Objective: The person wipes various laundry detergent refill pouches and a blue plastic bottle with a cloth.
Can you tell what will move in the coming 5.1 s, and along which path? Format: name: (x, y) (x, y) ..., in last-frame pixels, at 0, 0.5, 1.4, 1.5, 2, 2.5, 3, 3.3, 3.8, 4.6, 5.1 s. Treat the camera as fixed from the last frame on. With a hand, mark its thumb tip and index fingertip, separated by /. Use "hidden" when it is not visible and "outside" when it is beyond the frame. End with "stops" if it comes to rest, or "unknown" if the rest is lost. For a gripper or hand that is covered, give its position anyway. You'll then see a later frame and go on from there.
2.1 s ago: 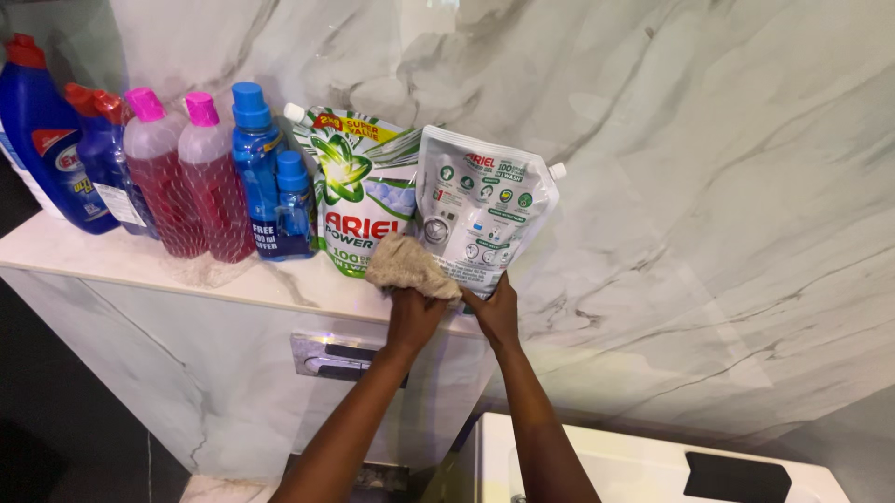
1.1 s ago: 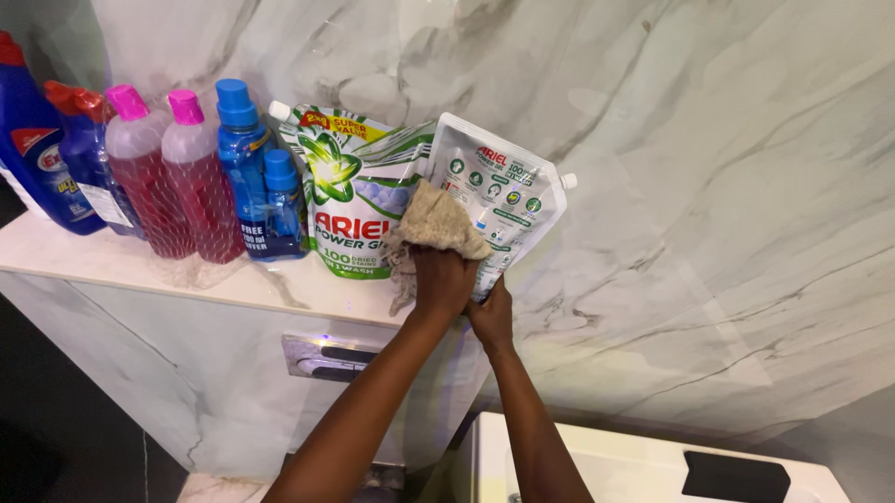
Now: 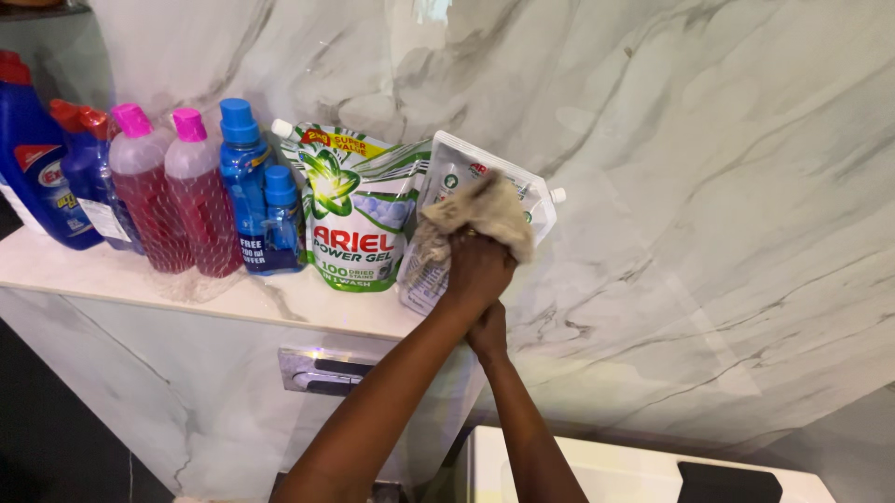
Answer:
beige cleaning cloth: (478, 217) (479, 259) (400, 272) (399, 275) (411, 321) (390, 299) (378, 298) (386, 295) (386, 293) stops
white and green Ariel refill pouch: (475, 224) (478, 220) (482, 221) (483, 221) (476, 225) (480, 227) (475, 253) (481, 258) (467, 252) (453, 256) (458, 282)
left hand: (516, 253)/(506, 229) (490, 288)/(501, 271) (427, 296)/(412, 281) (428, 301)/(412, 286) (435, 345)/(425, 317) (397, 318)/(394, 282) (402, 326)/(393, 303) (400, 327)/(388, 315) (402, 323)/(394, 302) (399, 318)/(393, 302) (396, 318)/(392, 298)
right hand: (457, 305)/(466, 292) (457, 305)/(470, 282) (446, 301)/(465, 277) (446, 301)/(465, 276) (463, 290)/(471, 276) (468, 290)/(476, 276) (422, 337)/(463, 312) (466, 325)/(525, 286) (574, 235)/(514, 245) (425, 134)/(442, 167) (487, 258)/(538, 222)

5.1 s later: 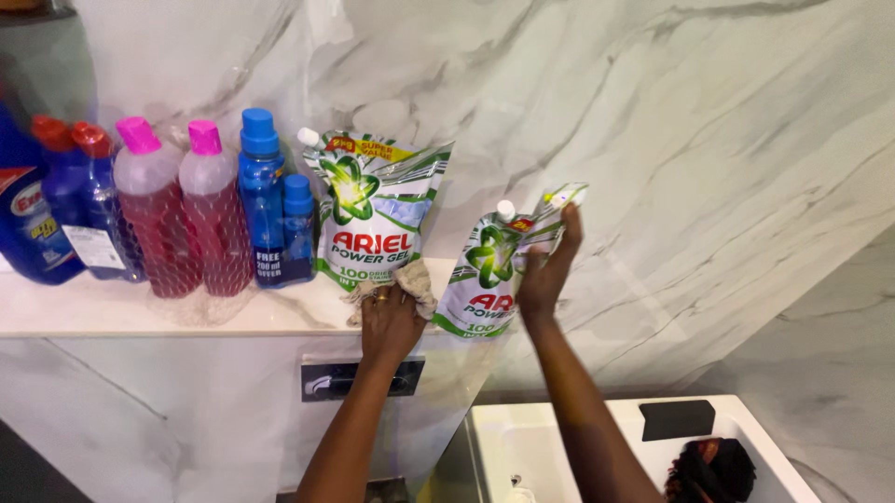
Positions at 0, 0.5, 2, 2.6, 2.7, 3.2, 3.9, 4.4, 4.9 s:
beige cleaning cloth: (403, 286) (403, 288) (472, 286) (459, 299) (481, 302) (510, 244) (479, 210) (495, 210) (517, 205)
white and green Ariel refill pouch: (503, 268) (499, 261) (493, 225) stops
left hand: (420, 313)/(412, 294) (419, 313)/(411, 293) (454, 303)/(446, 277) (424, 289)/(416, 266) (430, 292)/(415, 263) (461, 310)/(431, 257) (462, 311)/(439, 259) stops
right hand: (533, 244)/(569, 210) (461, 284)/(508, 254) (512, 304)/(509, 281) (494, 318)/(490, 293) (520, 309)/(519, 289) (496, 262)/(523, 232) (473, 240)/(481, 199) (493, 235)/(494, 198) (507, 224)/(523, 195)

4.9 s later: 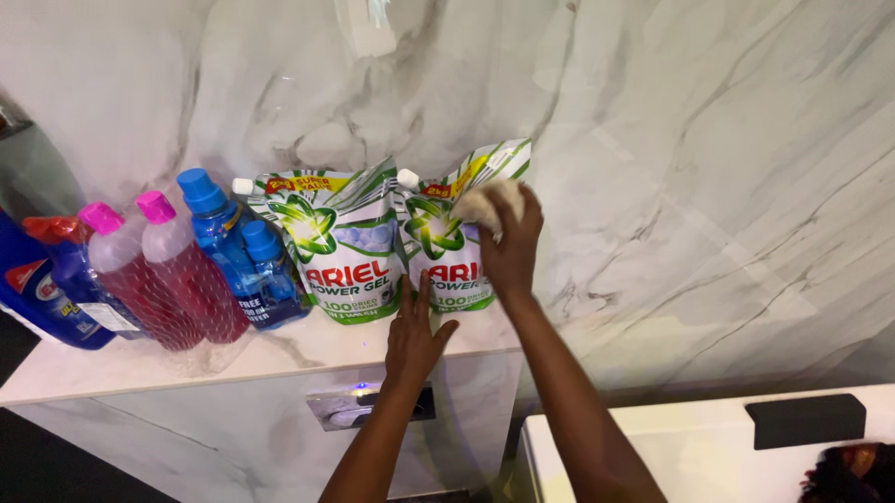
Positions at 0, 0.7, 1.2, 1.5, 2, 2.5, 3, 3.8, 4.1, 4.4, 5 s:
beige cleaning cloth: (487, 203) (499, 274) (509, 260) (486, 292) (412, 238) (420, 269) (417, 267) (484, 306) (512, 284) (508, 295) (452, 331)
left hand: (455, 325)/(422, 272) (455, 325)/(422, 272) (455, 324)/(421, 274) (449, 329)/(422, 272) (445, 318)/(414, 271) (419, 317)/(394, 281) (414, 315)/(392, 281) (409, 318)/(408, 282) stops
right hand: (481, 226)/(491, 191) (498, 266)/(510, 250) (514, 246)/(515, 236) (484, 280)/(502, 270) (410, 264)/(405, 233) (421, 289)/(407, 263) (411, 284)/(403, 259) (494, 310)/(494, 293) (517, 273)/(519, 268) (514, 288)/(516, 286) (442, 344)/(445, 326)

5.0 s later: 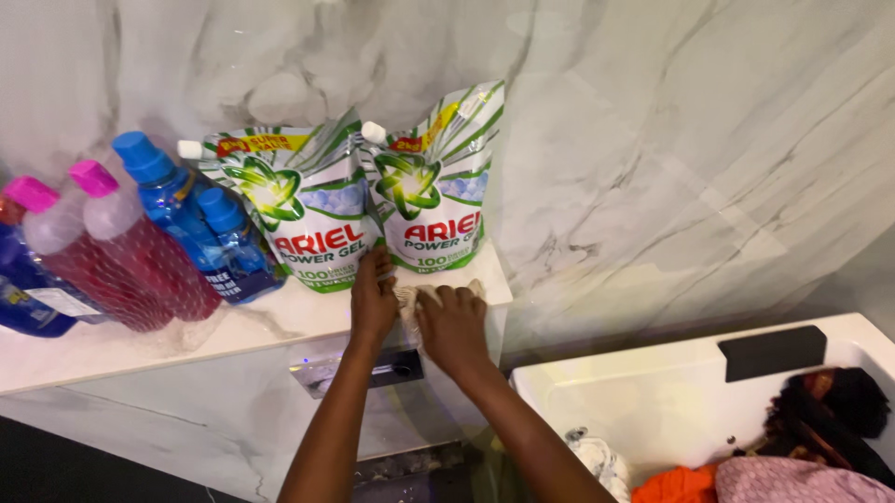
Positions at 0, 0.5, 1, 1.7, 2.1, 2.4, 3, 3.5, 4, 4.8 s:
beige cleaning cloth: (434, 296) (453, 238) (474, 250) (441, 247) (444, 213) (427, 226) (419, 250) (414, 217) (419, 208) (438, 193)
left hand: (383, 282)/(385, 249) (383, 287)/(390, 255) (381, 292)/(385, 266) (426, 278)/(417, 246) (428, 232)/(417, 202) (406, 241)/(387, 223) (415, 250)/(392, 237) (423, 229)/(404, 209) (431, 224)/(417, 203) (476, 210)/(476, 180)
right hand: (423, 310)/(425, 292) (446, 257)/(476, 230) (470, 248)/(490, 234) (443, 273)/(434, 237) (446, 264)/(448, 235) (440, 269)/(437, 241) (434, 276)/(424, 256) (434, 266)/(433, 238) (434, 266)/(438, 239) (460, 244)/(484, 219)

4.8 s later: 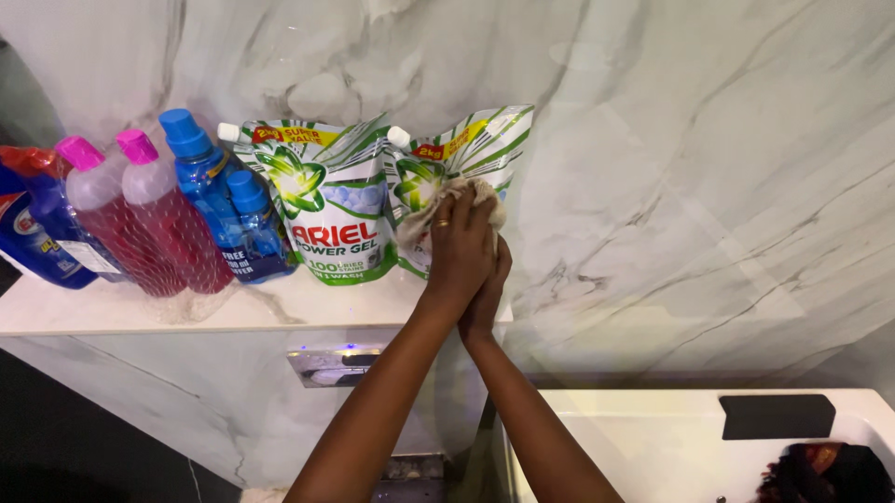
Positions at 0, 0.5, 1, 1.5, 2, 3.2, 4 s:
beige cleaning cloth: (450, 210) (462, 229) (470, 213) (487, 164) (487, 205) (418, 260) (418, 263)
left hand: (486, 230)/(488, 201) (491, 249)/(501, 224) (502, 237)/(511, 216) (506, 182)/(516, 158) (494, 218)/(502, 192) (405, 263)/(397, 246) (409, 269)/(403, 241)
right hand: (468, 261)/(494, 239) (472, 263)/(485, 246) (465, 264)/(481, 249) (477, 275)/(488, 234) (471, 271)/(496, 238) (435, 297)/(426, 262) (444, 292)/(430, 278)

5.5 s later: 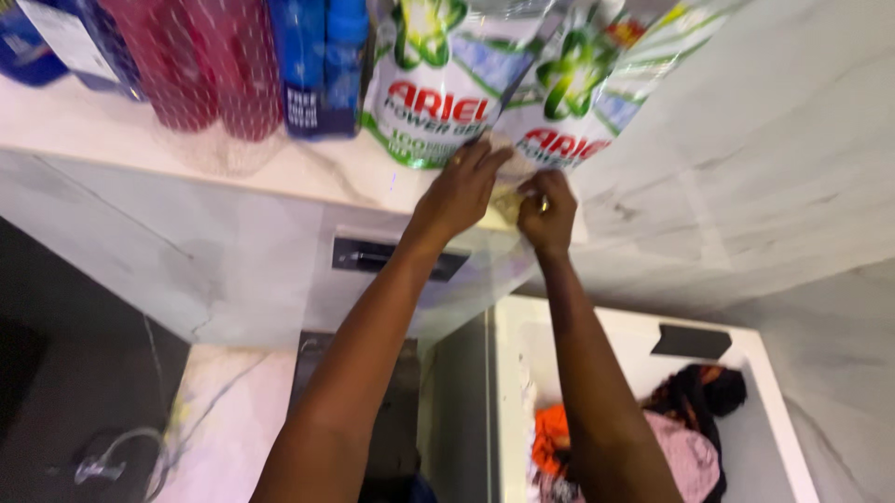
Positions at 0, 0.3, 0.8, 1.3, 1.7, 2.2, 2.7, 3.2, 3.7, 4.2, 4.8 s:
beige cleaning cloth: (509, 179) (514, 171) (516, 173) (517, 184) (508, 197) (512, 196) (560, 204) (543, 208) (512, 213) (543, 98) (503, 190)
left hand: (490, 179)/(507, 151) (497, 177)/(515, 148) (499, 174)/(516, 147) (493, 182)/(510, 158) (489, 198)/(498, 174) (491, 213)/(516, 157) (491, 229)/(508, 203) (490, 225)/(504, 209) (493, 208)/(505, 185) (483, 179)/(478, 134) (464, 178)/(483, 141)
right hand: (533, 200)/(525, 190) (545, 197)/(536, 187) (545, 198)/(536, 189) (543, 200)/(536, 192) (532, 199)/(528, 200) (508, 210)/(530, 186) (581, 208)/(598, 193) (570, 187)/(569, 177) (509, 210)/(522, 190) (525, 105)/(543, 71) (486, 177)/(493, 153)

